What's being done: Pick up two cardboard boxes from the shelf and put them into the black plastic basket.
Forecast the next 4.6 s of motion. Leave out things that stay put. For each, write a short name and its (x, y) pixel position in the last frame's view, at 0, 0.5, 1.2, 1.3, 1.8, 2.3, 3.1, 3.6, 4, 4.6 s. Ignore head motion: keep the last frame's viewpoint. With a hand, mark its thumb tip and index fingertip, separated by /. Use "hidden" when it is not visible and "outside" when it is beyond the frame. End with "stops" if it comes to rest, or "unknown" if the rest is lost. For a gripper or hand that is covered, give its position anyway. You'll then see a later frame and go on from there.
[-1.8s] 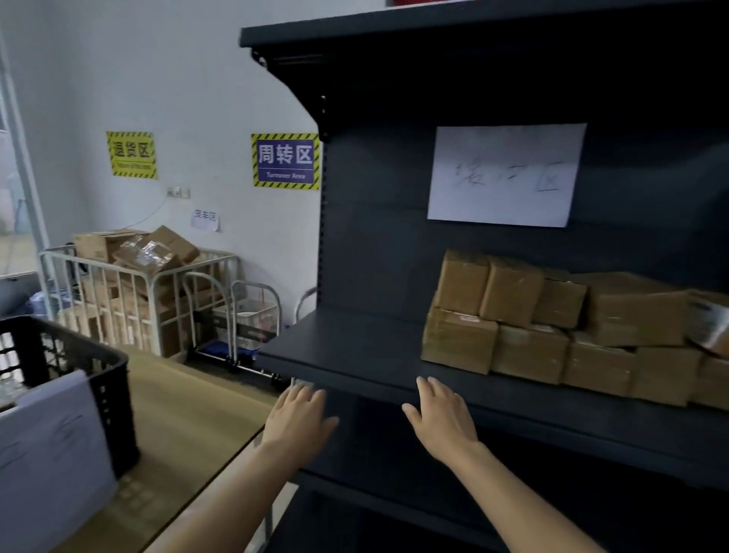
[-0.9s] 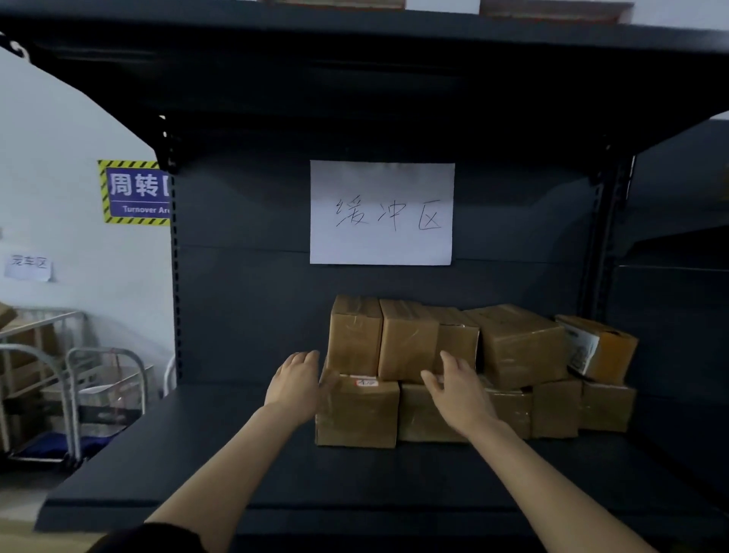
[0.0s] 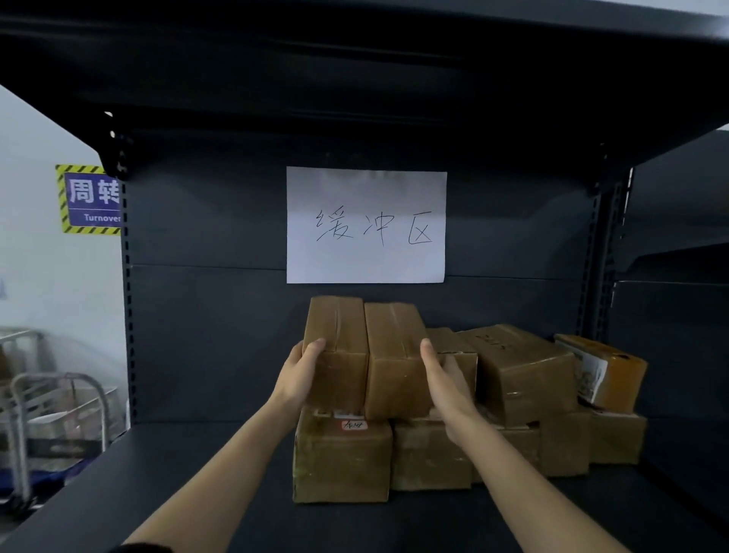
small cardboard box marked 泰安: (336, 355) (214, 366) (118, 495) (125, 498) (78, 493) (77, 492) (94, 457) (84, 465) stops
cardboard box marked 济南: (396, 360) (307, 367) (208, 478) (212, 487) (206, 487) (220, 476) (220, 476) (220, 476) (218, 480) (227, 429)
left hand: (320, 337)/(318, 341) (184, 378)/(188, 364) (81, 483)/(82, 476) (84, 478)/(81, 470) outside (8, 478)/(26, 490) (23, 534)/(23, 469) (43, 538)/(20, 495) (133, 535)/(129, 506) (171, 478)/(191, 468)
right hand: (424, 339)/(441, 348) (331, 361)/(334, 350) (230, 443)/(238, 446) (239, 445)/(243, 452) (239, 440)/(262, 420) (74, 448)/(108, 402) (102, 522)/(136, 451) (79, 506)/(101, 436) (203, 473)/(241, 418) (272, 425)/(269, 429)

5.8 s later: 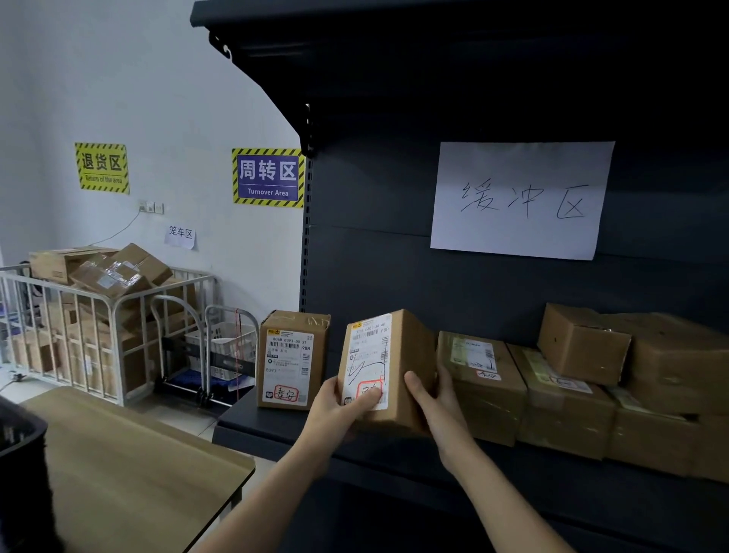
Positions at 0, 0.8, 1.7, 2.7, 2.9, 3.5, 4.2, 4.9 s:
small cardboard box marked 泰安: (293, 360) (293, 360) (293, 360) (293, 360) (293, 360) (293, 360) (295, 358) (384, 395)
large taped cardboard box marked 泰安: (483, 385) (483, 385) (483, 385) (476, 369) (479, 387) (486, 393) stops
left hand: (380, 391)/(358, 377) (374, 376)/(360, 352) (417, 373)/(402, 335) (448, 424)/(437, 395) (439, 441)/(429, 391) (383, 420)/(376, 386) (283, 383)/(284, 362) (352, 416)/(352, 385)
right hand: (402, 372)/(423, 351) (417, 370)/(418, 351) (464, 389)/(467, 367) (498, 420)/(517, 396) (490, 448)/(512, 415) (508, 443)/(529, 420) (310, 382)/(321, 357) (412, 433)/(419, 393)

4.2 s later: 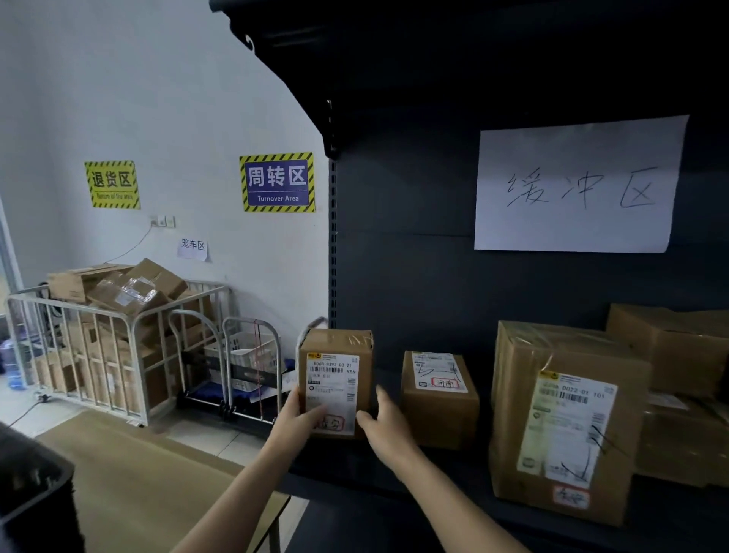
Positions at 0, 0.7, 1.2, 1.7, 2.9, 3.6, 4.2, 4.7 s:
small cardboard box marked 泰安: (336, 382) (447, 425) (457, 422) (467, 419) (274, 466) outside hidden hidden
large taped cardboard box marked 泰安: (567, 421) (567, 421) (567, 421) (582, 412) (415, 416) outside hidden hidden
left hand: (326, 411)/(324, 387) (413, 451)/(408, 413) (436, 438)/(429, 406) (427, 415)/(443, 407) (212, 479)/(225, 443) outside unknown
right hand: (357, 410)/(365, 379) (487, 470)/(488, 421) (633, 471)/(651, 444) (625, 442)/(615, 416) (456, 423)/(446, 420) outside unknown

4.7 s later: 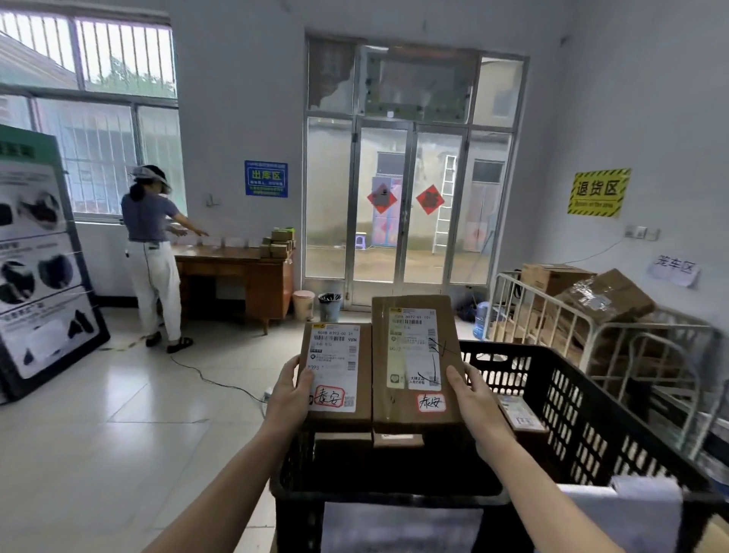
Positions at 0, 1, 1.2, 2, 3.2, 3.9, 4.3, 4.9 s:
small cardboard box marked 泰安: (337, 373) (342, 396) (346, 397) (348, 394) (345, 393) (345, 393) (345, 393) hidden
large taped cardboard box marked 泰安: (416, 361) (394, 388) (396, 388) (396, 391) (396, 392) (396, 392) (396, 392) hidden
left hand: (309, 367)/(308, 353) (328, 390)/(321, 386) (331, 395)/(324, 388) (357, 394)/(340, 374) (362, 382)/(349, 363) (406, 419)/(390, 387) (505, 514)/(485, 462) outside
right hand: (447, 366)/(449, 360) (417, 388)/(420, 388) (419, 388)/(420, 386) (400, 392)/(405, 381) (402, 385)/(409, 373) (457, 426)/(467, 404) (604, 552)/(618, 519) outside

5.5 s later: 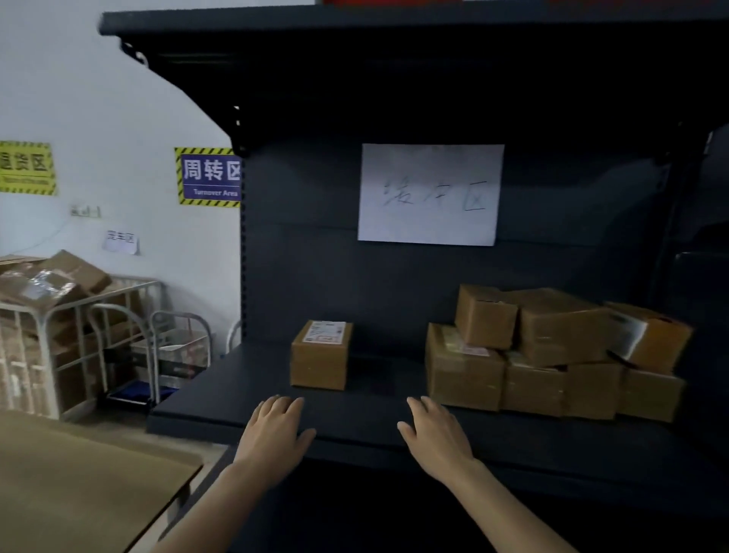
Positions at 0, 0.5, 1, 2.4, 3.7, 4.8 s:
cardboard box marked 济南: (321, 353) (321, 353) (321, 353) (321, 353) (323, 350) (300, 387)
smaller cardboard box marked 济南: (486, 316) (486, 316) (486, 316) (397, 317) (375, 361) (364, 379)
left hand: (315, 420)/(303, 387) (401, 395)/(388, 364) (461, 323)/(447, 295) (392, 322)/(377, 319) (300, 342)/(309, 345) (270, 408)/(268, 379)
right hand: (398, 418)/(408, 391) (473, 399)/(481, 376) (501, 332)/(507, 326) (406, 320)/(412, 307) (383, 347)/(385, 346) (377, 396)/(388, 372)

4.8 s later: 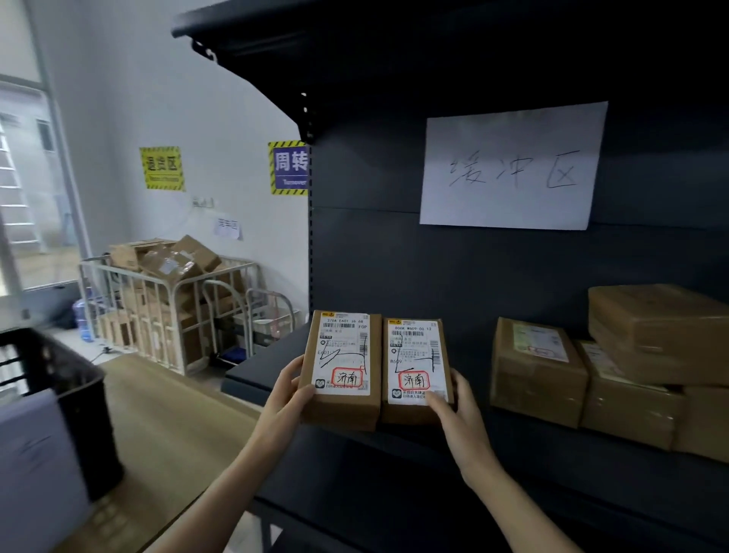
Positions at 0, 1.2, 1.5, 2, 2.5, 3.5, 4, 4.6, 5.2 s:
cardboard box marked 济南: (343, 369) outside outside outside outside outside outside outside outside
smaller cardboard box marked 济南: (416, 369) outside outside outside outside (15, 398) (11, 444) (13, 453) (10, 451)
left hand: (313, 385)/(313, 357) outside outside outside outside outside outside outside outside
right hand: (422, 389)/(437, 365) outside outside outside outside (23, 409)/(16, 402) (23, 453)/(29, 450) (28, 461)/(22, 454) (8, 468)/outside

